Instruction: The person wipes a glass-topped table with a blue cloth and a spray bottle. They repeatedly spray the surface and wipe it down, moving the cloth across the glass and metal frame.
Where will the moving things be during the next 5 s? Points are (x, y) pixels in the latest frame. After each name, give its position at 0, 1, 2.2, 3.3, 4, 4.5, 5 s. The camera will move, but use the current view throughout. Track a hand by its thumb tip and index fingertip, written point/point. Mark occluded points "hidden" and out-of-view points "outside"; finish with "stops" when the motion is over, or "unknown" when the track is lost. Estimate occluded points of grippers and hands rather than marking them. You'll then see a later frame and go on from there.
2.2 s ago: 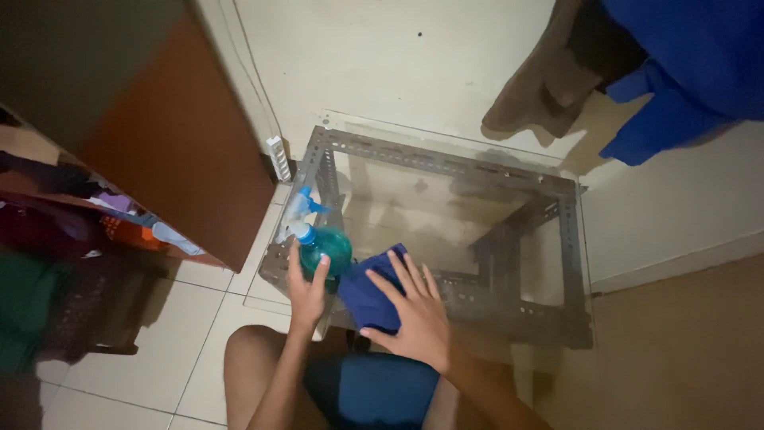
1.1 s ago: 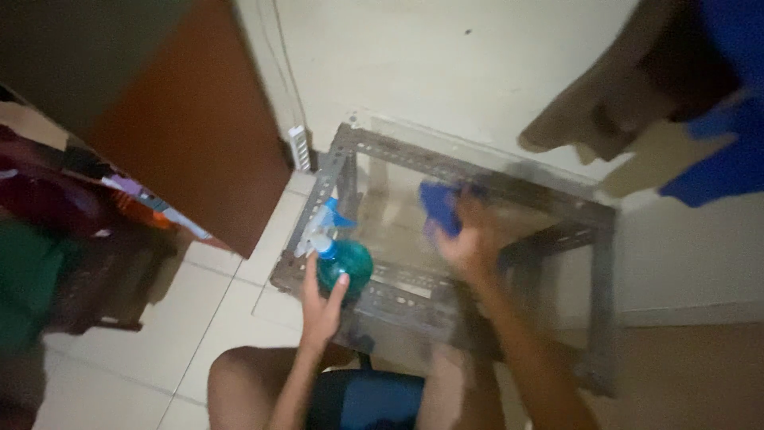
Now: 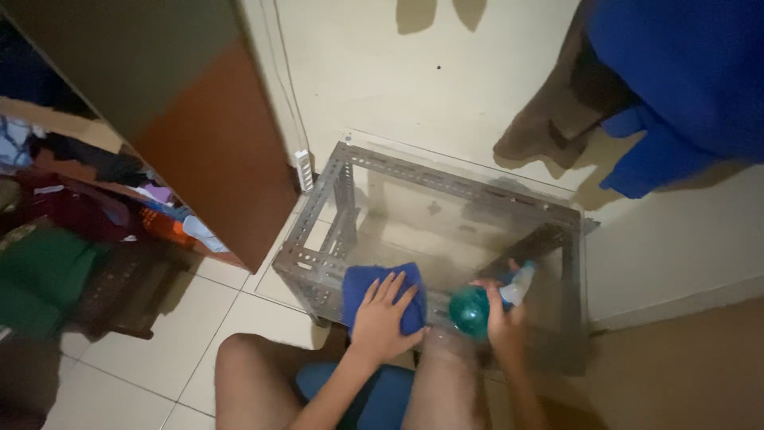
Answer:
teal spray bottle: (479, 307) (425, 234) (421, 241) (422, 237) (420, 246) (425, 240) (427, 257)
blue cleaning cloth: (383, 297) (355, 169) (340, 213) (311, 268) (350, 164) (333, 200) (298, 281)
left hand: (428, 329)/(417, 287) (387, 158)/(366, 153) (378, 227)/(352, 190) (339, 296)/(317, 257) (380, 176)/(357, 147) (356, 218)/(336, 198) (329, 299)/(305, 266)
right hand: (492, 286)/(510, 263) (440, 206)/(425, 202) (441, 205)/(411, 206) (440, 205)/(412, 207) (438, 206)/(407, 209) (442, 209)/(415, 206) (445, 226)/(422, 224)

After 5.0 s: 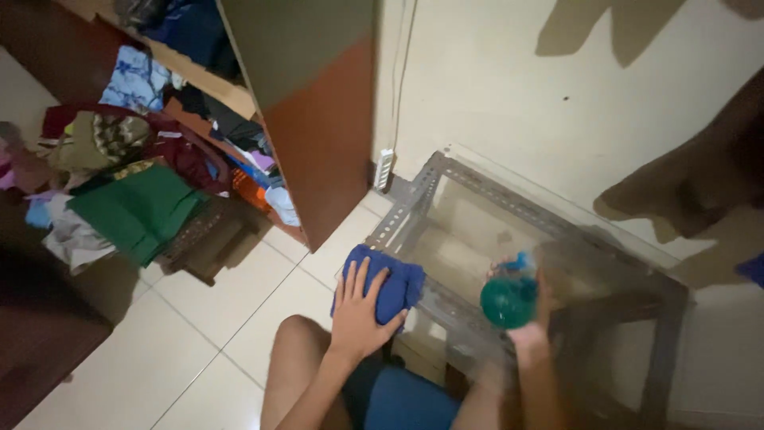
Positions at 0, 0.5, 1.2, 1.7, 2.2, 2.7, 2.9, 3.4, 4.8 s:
teal spray bottle: (511, 296) (512, 315) (511, 315) (495, 321) (431, 262) (396, 228) (372, 238) (390, 241) (387, 241)
blue cleaning cloth: (380, 283) (411, 239) (449, 216) (446, 298) (452, 306) (452, 306) (434, 298) (442, 288) (461, 307)
left hand: (406, 310)/(388, 271) (445, 256)/(427, 218) (466, 243)/(451, 210) (476, 358)/(462, 288) (456, 260)/(409, 257) (407, 244)/(385, 224) (398, 254)/(359, 240) (415, 260)/(372, 231) (411, 260)/(368, 234)
right hand: (540, 270)/(513, 260) (539, 281)/(502, 273) (538, 281)/(504, 272) (533, 295)/(506, 278) (454, 303)/(466, 267) (443, 344)/(452, 306) (422, 321)/(449, 272) (455, 281)/(457, 277) (450, 309)/(477, 267)

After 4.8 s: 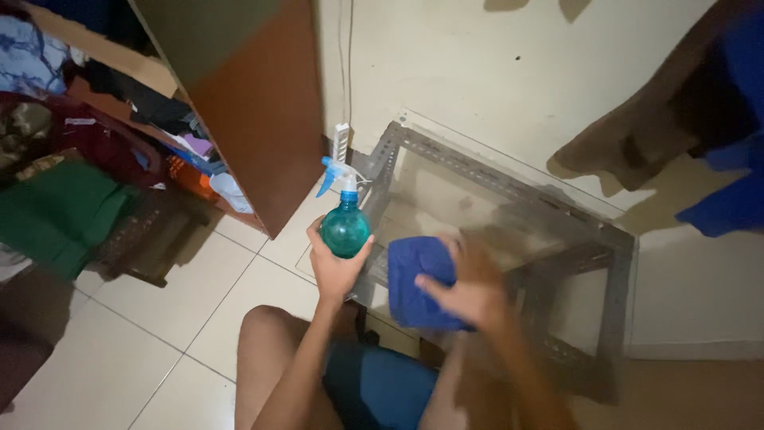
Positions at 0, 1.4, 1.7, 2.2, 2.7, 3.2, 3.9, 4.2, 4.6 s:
blue cleaning cloth: (427, 282) (477, 299) (509, 292) (418, 251) (422, 235) (497, 263) (424, 212) (429, 181) (421, 274)
right hand: (416, 285)/(439, 239) (470, 323)/(482, 306) (484, 308)/(512, 295) (392, 253)/(411, 243) (405, 242)/(417, 226) (478, 270)/(513, 241) (401, 210)/(426, 196) (408, 180)/(433, 168) (399, 282)/(420, 256)

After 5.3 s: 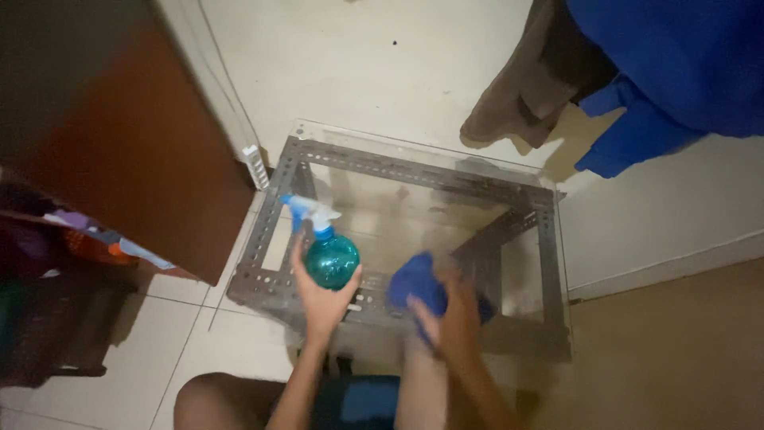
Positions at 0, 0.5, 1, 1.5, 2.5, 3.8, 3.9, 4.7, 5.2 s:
teal spray bottle: (330, 253) (336, 251) (359, 258) (397, 256) (408, 270) stops
blue cleaning cloth: (431, 295) (450, 195) (446, 317) (531, 254) (466, 345) (506, 208) (505, 209) (495, 293) (514, 217)
left hand: (357, 267)/(302, 233) (366, 270)/(315, 238) (387, 287)/(341, 241) (429, 283)/(378, 248) (430, 297)/(400, 252) (429, 290)/(393, 250) (427, 289)/(393, 250) (431, 297)/(397, 254) (430, 287)/(395, 246)
right hand: (411, 301)/(435, 275) (434, 190)/(457, 178) (426, 330)/(443, 291) (515, 245)/(542, 239) (443, 348)/(476, 327) (490, 208)/(516, 196) (489, 206)/(515, 195) (457, 265)/(486, 263) (482, 194)/(504, 191)

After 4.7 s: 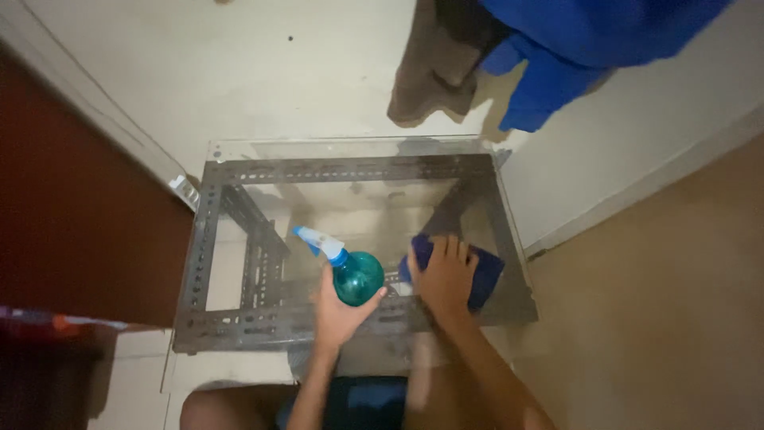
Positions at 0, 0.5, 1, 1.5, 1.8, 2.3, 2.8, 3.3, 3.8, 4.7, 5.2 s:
teal spray bottle: (352, 272) (353, 268) (356, 270) (355, 273) (354, 271) (352, 269) (387, 236) (390, 239) (391, 236) (392, 244) (391, 245)
blue cleaning cloth: (451, 271) (456, 190) (464, 288) (458, 253) (458, 188) (463, 242) (486, 307) (488, 197) (487, 239) (468, 206) (465, 194)
left hand: (386, 293)/(344, 257) (383, 283)/(341, 250) (384, 292)/(344, 258) (384, 293)/(344, 267) (383, 287)/(337, 258) (382, 284)/(342, 257) (416, 250)/(366, 225) (418, 259)/(377, 228) (418, 258)/(378, 226) (420, 261)/(377, 236) (419, 262)/(376, 233)
right hand: (408, 252)/(437, 243) (420, 173)/(441, 165) (424, 286)/(442, 278) (426, 229)/(439, 234) (430, 162)/(441, 169) (434, 223)/(442, 226) (454, 287)/(471, 291) (472, 168)/(478, 175) (468, 214)/(469, 226) (446, 177)/(455, 192) (444, 172)/(453, 178)

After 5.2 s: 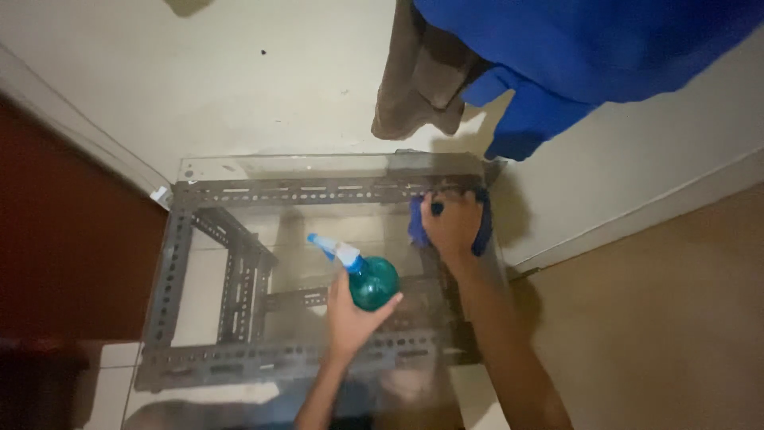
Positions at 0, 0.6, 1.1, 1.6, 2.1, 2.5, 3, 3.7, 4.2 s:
teal spray bottle: (369, 278) (358, 266) (352, 264) (355, 262) (351, 270) (350, 280) (345, 283) (350, 265) (351, 276)
blue cleaning cloth: (450, 221) (451, 317) (439, 205) (441, 226) (461, 321) (465, 333) (462, 211) (450, 183) (466, 255)
left hand: (397, 298)/(353, 264) (389, 286)/(347, 248) (380, 282)/(337, 246) (384, 281)/(339, 240) (379, 293)/(339, 256) (377, 301)/(341, 257) (375, 303)/(337, 270) (376, 282)/(338, 245) (382, 298)/(339, 256)
right hand: (428, 197)/(438, 203) (418, 312)/(432, 304) (420, 185)/(423, 193) (418, 207)/(427, 215) (436, 303)/(446, 308) (437, 315)/(451, 316) (439, 190)/(444, 186) (418, 166)/(435, 169) (433, 257)/(465, 236)

